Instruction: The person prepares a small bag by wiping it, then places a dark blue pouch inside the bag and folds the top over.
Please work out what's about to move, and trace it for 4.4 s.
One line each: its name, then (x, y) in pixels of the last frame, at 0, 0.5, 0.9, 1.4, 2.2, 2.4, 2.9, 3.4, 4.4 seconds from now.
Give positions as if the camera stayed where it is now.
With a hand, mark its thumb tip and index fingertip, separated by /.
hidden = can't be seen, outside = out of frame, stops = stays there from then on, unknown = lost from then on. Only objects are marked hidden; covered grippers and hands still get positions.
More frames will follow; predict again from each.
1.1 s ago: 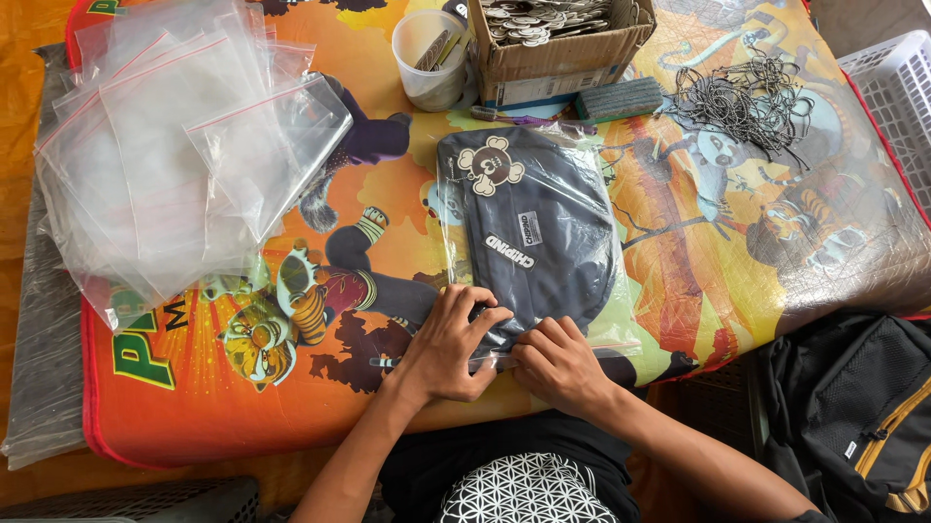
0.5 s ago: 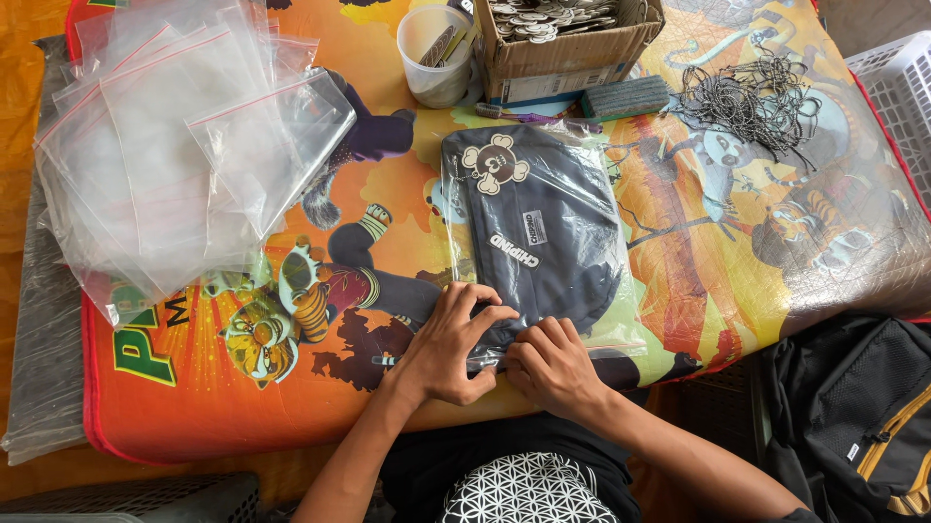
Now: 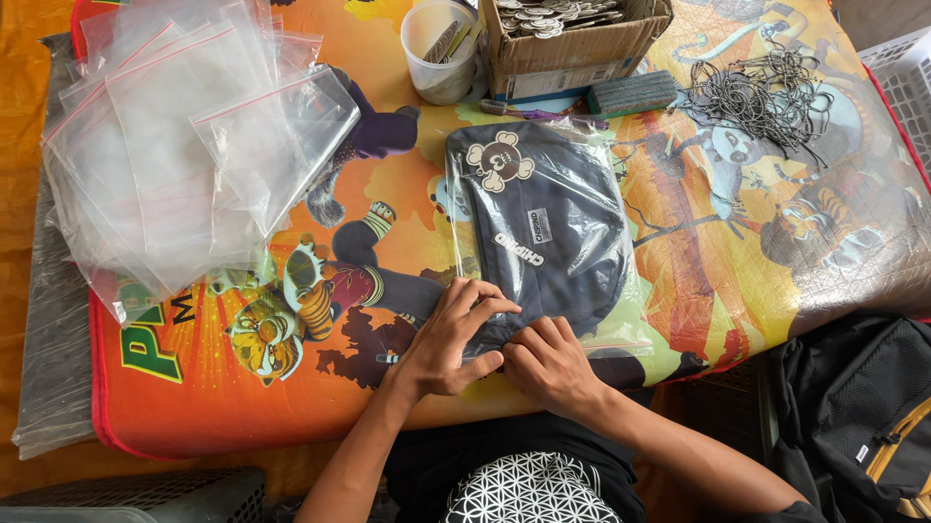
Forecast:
dark blue pouch in a clear plastic bag: (544, 237) (542, 238) (543, 239) (542, 243) (492, 275) (516, 264) (590, 229) (558, 241) (537, 247)
left hand: (500, 359)/(518, 312) (491, 352)/(518, 308) (491, 355)/(517, 308) (471, 344)/(511, 314) (501, 358)/(509, 330) (507, 338)/(523, 314) (610, 309)/(614, 279) (589, 355)/(602, 308) (544, 235)/(565, 183)
right hand: (505, 353)/(507, 350) (498, 353)/(501, 352) (496, 352)/(498, 353) (496, 347)/(498, 359) (517, 180)/(547, 173) (572, 187)/(606, 185) (663, 219)/(684, 200) (577, 238)/(553, 214) (506, 297)/(552, 210)

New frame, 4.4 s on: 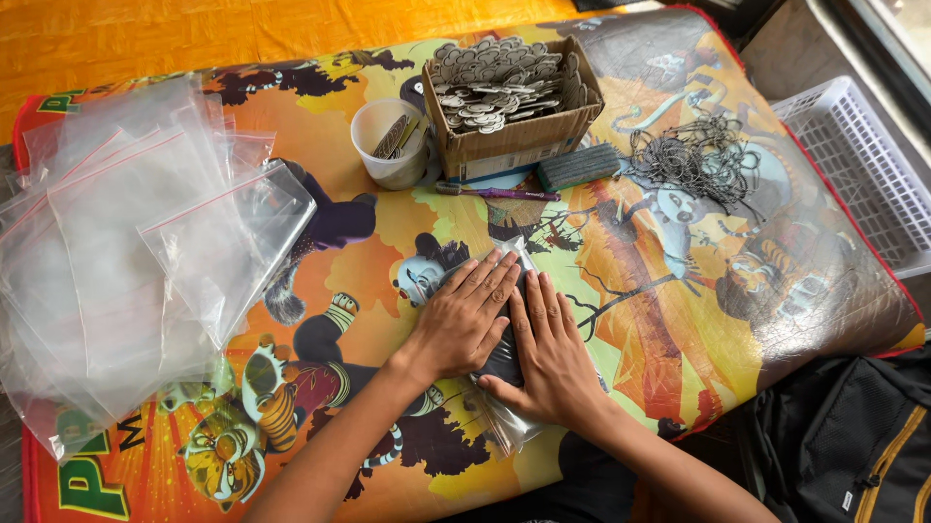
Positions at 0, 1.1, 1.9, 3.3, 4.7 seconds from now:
dark blue pouch in a clear plastic bag: (502, 331) (502, 332) (495, 339) (513, 352) (522, 368)
left hand: (508, 318)/(522, 267) (513, 312)/(538, 258) (488, 386)/(501, 351) (486, 381)/(494, 351) (430, 361)/(443, 353)
right hand: (476, 384)/(514, 292) (484, 384)/(508, 311) (511, 387)/(512, 352) (429, 280)/(440, 282) (408, 286)/(416, 260)

